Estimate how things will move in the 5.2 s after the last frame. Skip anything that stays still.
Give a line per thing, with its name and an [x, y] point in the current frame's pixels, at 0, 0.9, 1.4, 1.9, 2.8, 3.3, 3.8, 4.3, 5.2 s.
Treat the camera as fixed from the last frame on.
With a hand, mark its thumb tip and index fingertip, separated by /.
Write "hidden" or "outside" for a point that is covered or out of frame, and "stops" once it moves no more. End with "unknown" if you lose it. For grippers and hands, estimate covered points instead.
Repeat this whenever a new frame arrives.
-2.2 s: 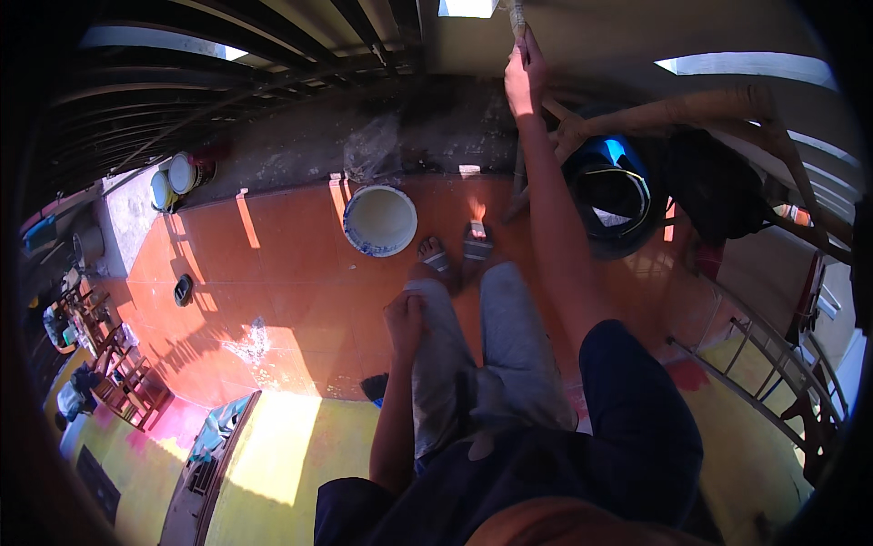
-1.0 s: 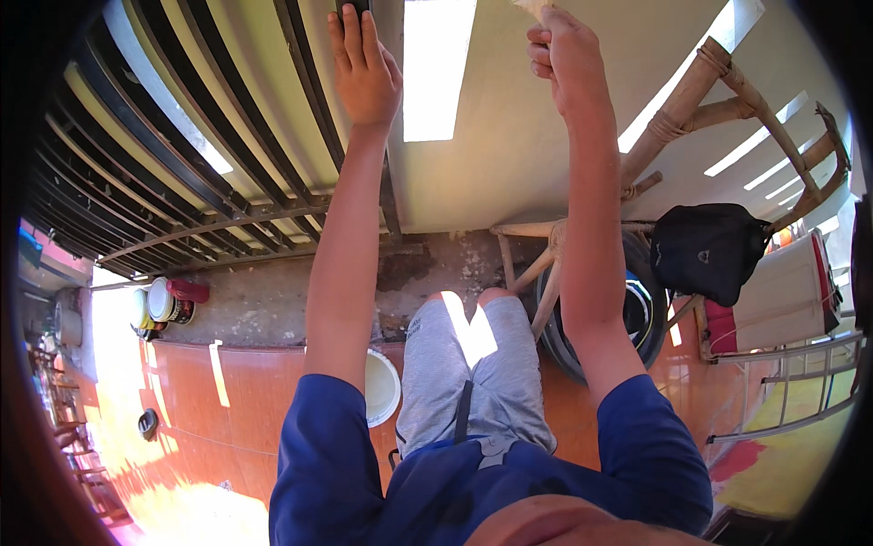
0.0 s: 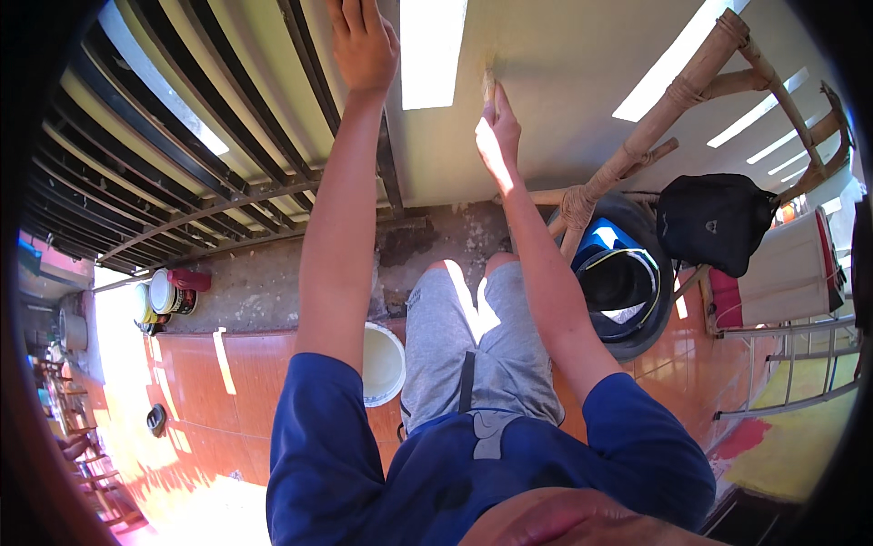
paintbrush with pale wooden handle: [488, 96] [469, 140] [473, 122] [477, 122] [485, 122] [483, 133] [481, 143] [484, 139] [491, 132]
right hand: [489, 107]/[498, 87] [471, 148]/[467, 129] [476, 131]/[480, 114] outside [485, 125]/[487, 119] unknown

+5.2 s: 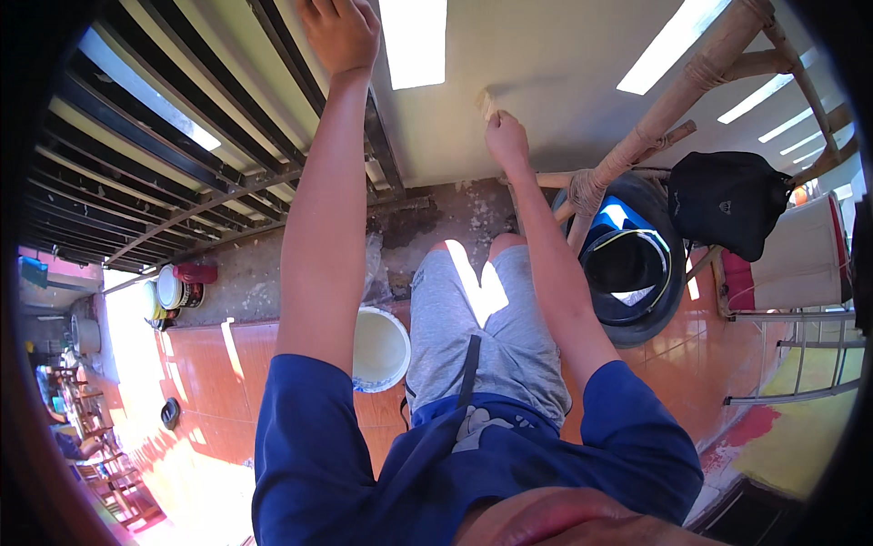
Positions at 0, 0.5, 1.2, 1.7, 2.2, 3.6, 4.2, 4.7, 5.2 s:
paintbrush with pale wooden handle: [488, 108] [465, 90] [503, 185] [383, 334] [382, 304] [342, 299] [364, 237] [339, 270] [358, 231]
blue and white paint bucket: [375, 349] [375, 349] [375, 349] [370, 348] [368, 341] [352, 303] [331, 285] [342, 251] [370, 248]
left hand: outside outside [295, 325]/[293, 314] [350, 391]/[365, 380] [341, 376]/[350, 365] [323, 362]/[330, 349] [308, 338]/[316, 326] [314, 319]/[320, 303] [338, 317]/[346, 303]
right hand: [496, 113]/[495, 117] [473, 114]/[473, 108] [511, 199]/[503, 208] [404, 328]/[401, 324] [406, 304]/[394, 304] [339, 304]/[345, 305] [389, 243]/[383, 249] [350, 265]/[358, 261] [362, 244]/[358, 237]

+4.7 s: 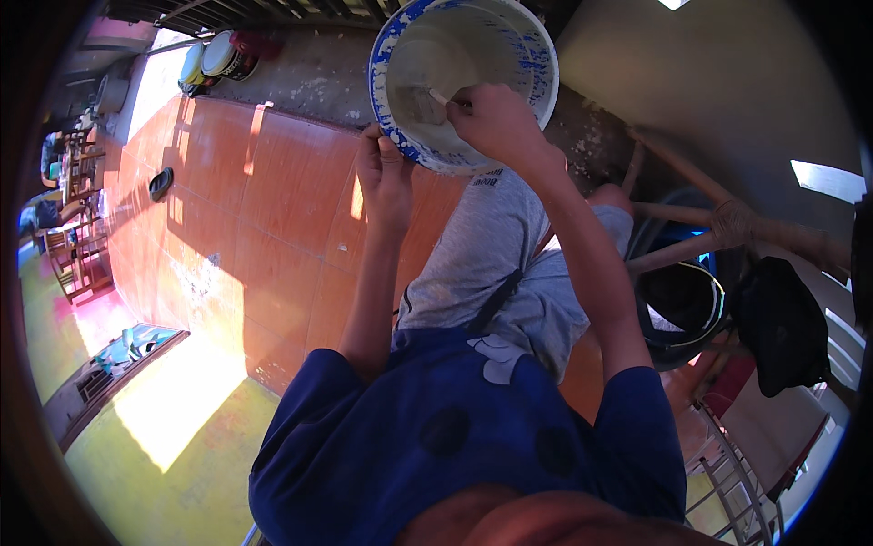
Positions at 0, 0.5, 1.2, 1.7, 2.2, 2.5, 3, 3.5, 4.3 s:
paintbrush with pale wooden handle: [439, 101] [486, 73] [497, 85] [537, 117] [537, 134] [541, 141] [559, 149] [579, 159] [679, 91]
blue and white paint bucket: [462, 82] [499, 99] [530, 99] [533, 110] [539, 121] [540, 125] [542, 127] [537, 119] [517, 69]
left hand: [379, 140]/[395, 125] [415, 154]/[431, 142] [436, 141]/[448, 126] [466, 154]/[473, 144] [483, 163]/[485, 167] [496, 170]/[495, 173] [496, 168]/[496, 163] [476, 144]/[482, 142] [423, 95]/[443, 81]
right hand: [458, 102]/[466, 104] [483, 89]/[482, 80] [502, 90]/[500, 87] [558, 121]/[556, 118] [553, 138]/[552, 137] [550, 138]/[552, 138] [549, 147]/[546, 142] [599, 190]/[597, 166] [659, 122]/[656, 97]

